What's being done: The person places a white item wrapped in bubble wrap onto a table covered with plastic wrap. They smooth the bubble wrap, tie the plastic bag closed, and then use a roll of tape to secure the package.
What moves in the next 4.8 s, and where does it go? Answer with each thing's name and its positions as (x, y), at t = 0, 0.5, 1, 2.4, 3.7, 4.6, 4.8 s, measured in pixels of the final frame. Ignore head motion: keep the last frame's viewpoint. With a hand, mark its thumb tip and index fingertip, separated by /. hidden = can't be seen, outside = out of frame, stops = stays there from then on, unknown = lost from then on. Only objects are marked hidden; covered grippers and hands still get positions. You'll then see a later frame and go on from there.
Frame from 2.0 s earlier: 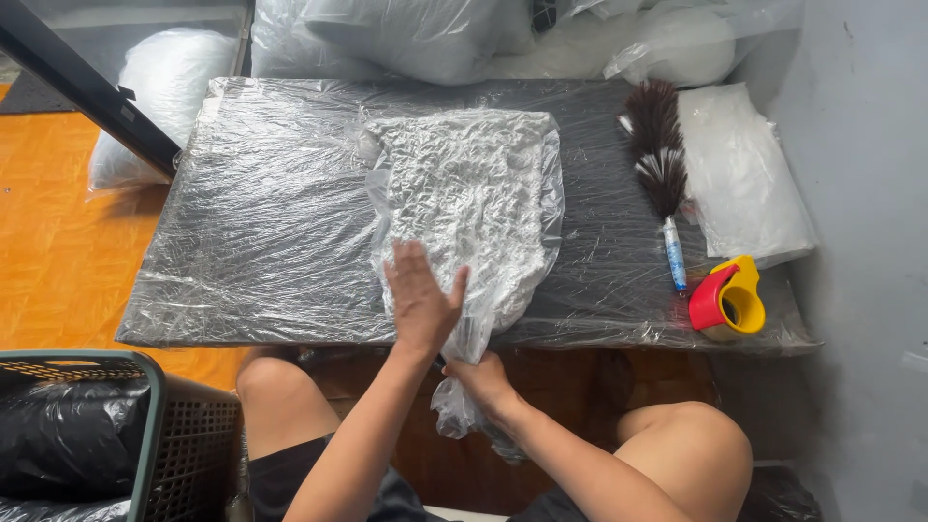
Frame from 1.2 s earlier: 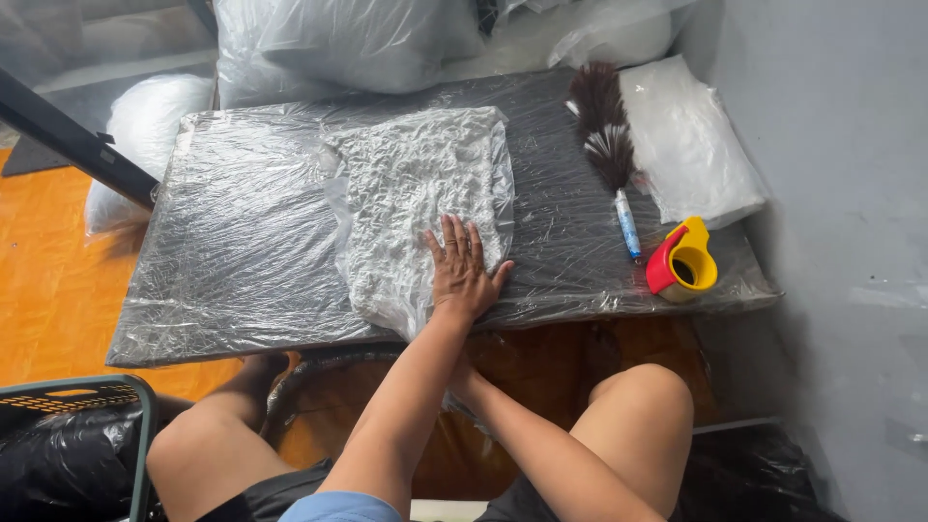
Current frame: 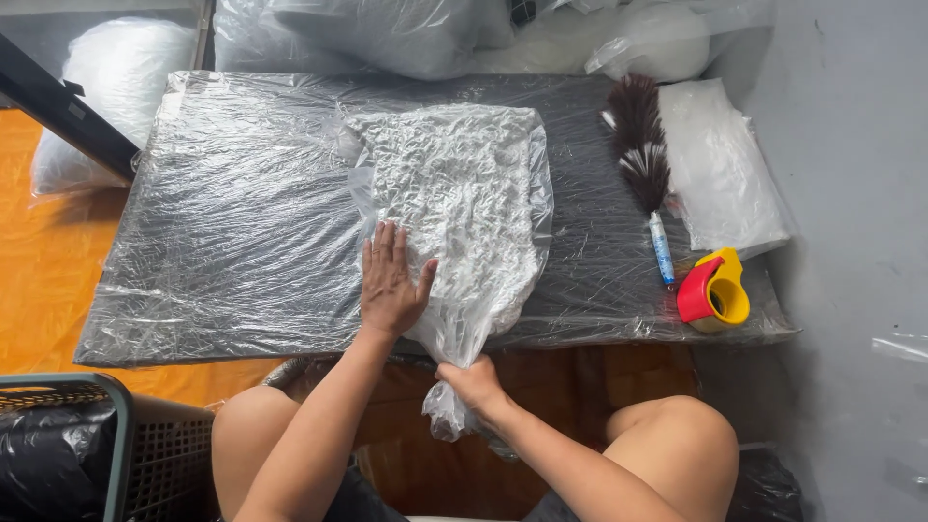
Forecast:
gray vacuum hose with nozzle: (502, 444) (490, 427) (489, 424) (460, 448) (447, 438) (442, 442) (442, 446)
left hand: (439, 261)/(404, 229) (387, 235)/(351, 225) (391, 248)/(390, 267) (434, 388)/(468, 391) (430, 428)/(453, 414) (425, 440)/(452, 431) (425, 444)/(451, 431)
right hand: (435, 371)/(441, 363) (440, 347)/(437, 337) (430, 339)/(432, 332) (437, 297)/(437, 317) (432, 301)/(429, 331) (429, 314)/(414, 338) (431, 313)/(415, 336)

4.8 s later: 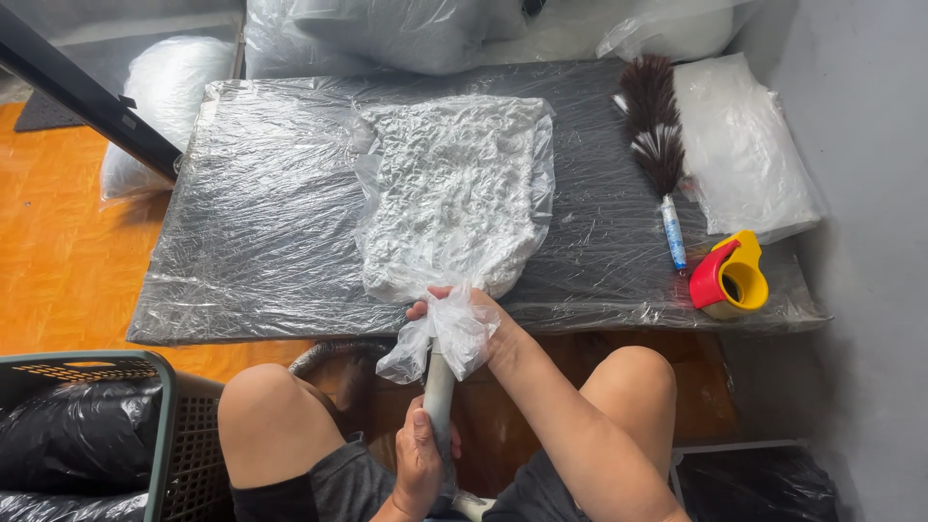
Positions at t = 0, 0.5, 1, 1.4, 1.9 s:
white pillow in clear plastic bag: (457, 197) (466, 174) (469, 185) stops
gray vacuum hose with nozzle: (436, 416) (458, 427) (398, 424) (469, 385) (516, 391)
left hand: (418, 412)/(448, 404) (427, 461)/(459, 436) (382, 401)/(390, 405) (441, 359)/(446, 360) (490, 332)/(498, 333)
right hand: (428, 292)/(413, 313) (465, 264)/(450, 264) (467, 285)/(466, 280) (484, 298)/(487, 305) (479, 306)/(490, 312)

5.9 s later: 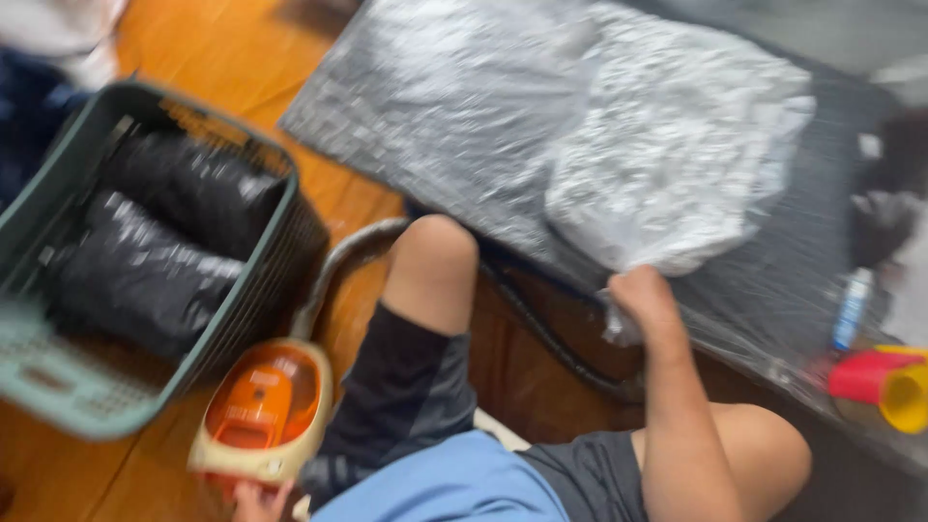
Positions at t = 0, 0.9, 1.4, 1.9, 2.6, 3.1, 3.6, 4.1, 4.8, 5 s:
white pillow in clear plastic bag: (674, 142) (620, 195) (679, 141) (692, 149) (714, 168) (700, 176) (714, 168) (733, 64) (639, 148) (645, 151)
left hand: (290, 482)/(269, 489) (269, 471)/(253, 499) (380, 228)/(380, 240) (653, 129)/(600, 158) (686, 285)/(751, 235) (637, 191)/(603, 167) (673, 173)/(626, 172) (750, 268)/(826, 171) (651, 275)/(665, 204) (587, 184)/(540, 159)
right hand: (620, 283)/(625, 291) (629, 275)/(635, 260) (622, 266)/(621, 275) (627, 265)/(630, 282) (607, 284)/(619, 300) (624, 297)/(632, 312) (639, 298)/(650, 314) (621, 254)/(622, 256) (568, 266)/(569, 271) (598, 267)/(591, 268)

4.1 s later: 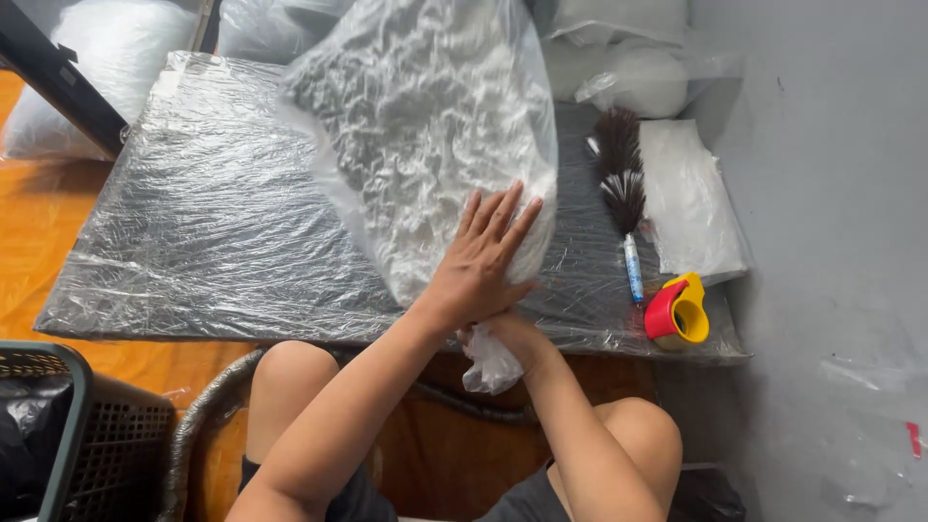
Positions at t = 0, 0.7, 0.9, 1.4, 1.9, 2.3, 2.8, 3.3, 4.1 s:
white pillow in clear plastic bag: (442, 145) (419, 222) (425, 222) (454, 202) (456, 205) (452, 209) (473, 217) (480, 226) (465, 223)
left hand: (533, 288)/(534, 203) (477, 322)/(460, 259) (389, 269)/(342, 262) (396, 243)/(338, 241) (452, 328)/(445, 331) (456, 328)/(451, 334) (471, 335)/(467, 338) (457, 332)/(456, 339) (461, 336)/(466, 344)
right hand: (440, 318)/(449, 315) (407, 345)/(417, 345) (432, 334)/(432, 335) (425, 320)/(431, 331) (435, 331)/(437, 353) (441, 355)/(456, 349) (438, 377)/(464, 338) (676, 344)/(662, 331) outside

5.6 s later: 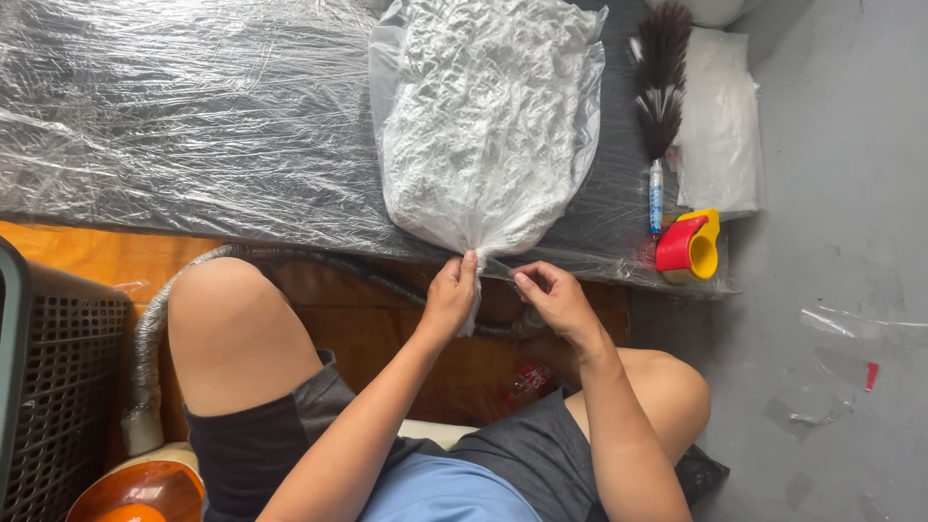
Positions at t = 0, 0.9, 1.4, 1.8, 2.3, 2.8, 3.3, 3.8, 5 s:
white pillow in clear plastic bag: (489, 119) (493, 134) (485, 140) (487, 137) (489, 149) (488, 149) (488, 145) (488, 155) (510, 142)
strip of clear tape: (497, 271) (447, 290) (420, 300) (401, 306) (494, 301) (492, 298) (478, 299) (468, 299) hidden
left hand: (471, 253)/(477, 276) (467, 280)/(493, 298) (468, 286)/(488, 293) (476, 285)/(493, 295) (483, 295)/(491, 308) (490, 303)/(489, 309) (487, 298)/(484, 305) (475, 307)/(472, 309) (472, 272)/(479, 260)
right hand: (517, 275)/(513, 270) (465, 291)/(463, 278) (506, 303)/(522, 325) (454, 301)/(437, 284) (516, 302)/(505, 305) (510, 305)/(508, 301) (494, 287)/(488, 283) (469, 298)/(474, 295) (515, 287)/(507, 276)

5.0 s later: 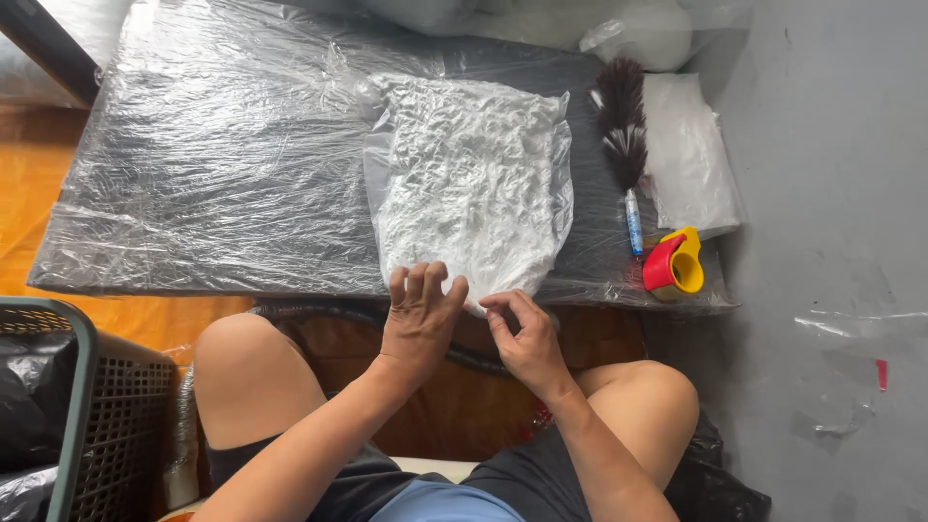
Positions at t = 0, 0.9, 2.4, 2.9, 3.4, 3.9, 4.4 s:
white pillow in clear plastic bag: (470, 188) (469, 163) (469, 150) (459, 176) (461, 166) (455, 142) (463, 131)
left hand: (455, 304)/(457, 291) (460, 254)/(465, 234) (458, 229)/(463, 185) (465, 263)/(458, 212) (454, 239)/(470, 156) (461, 195)/(462, 148) (483, 153)/(471, 103)
right hand: (488, 311)/(479, 301) (471, 280)/(469, 238) (478, 217)/(495, 161) (482, 273)/(479, 196) (490, 213)/(476, 173) (479, 183)/(487, 115) (489, 160)/(488, 109)

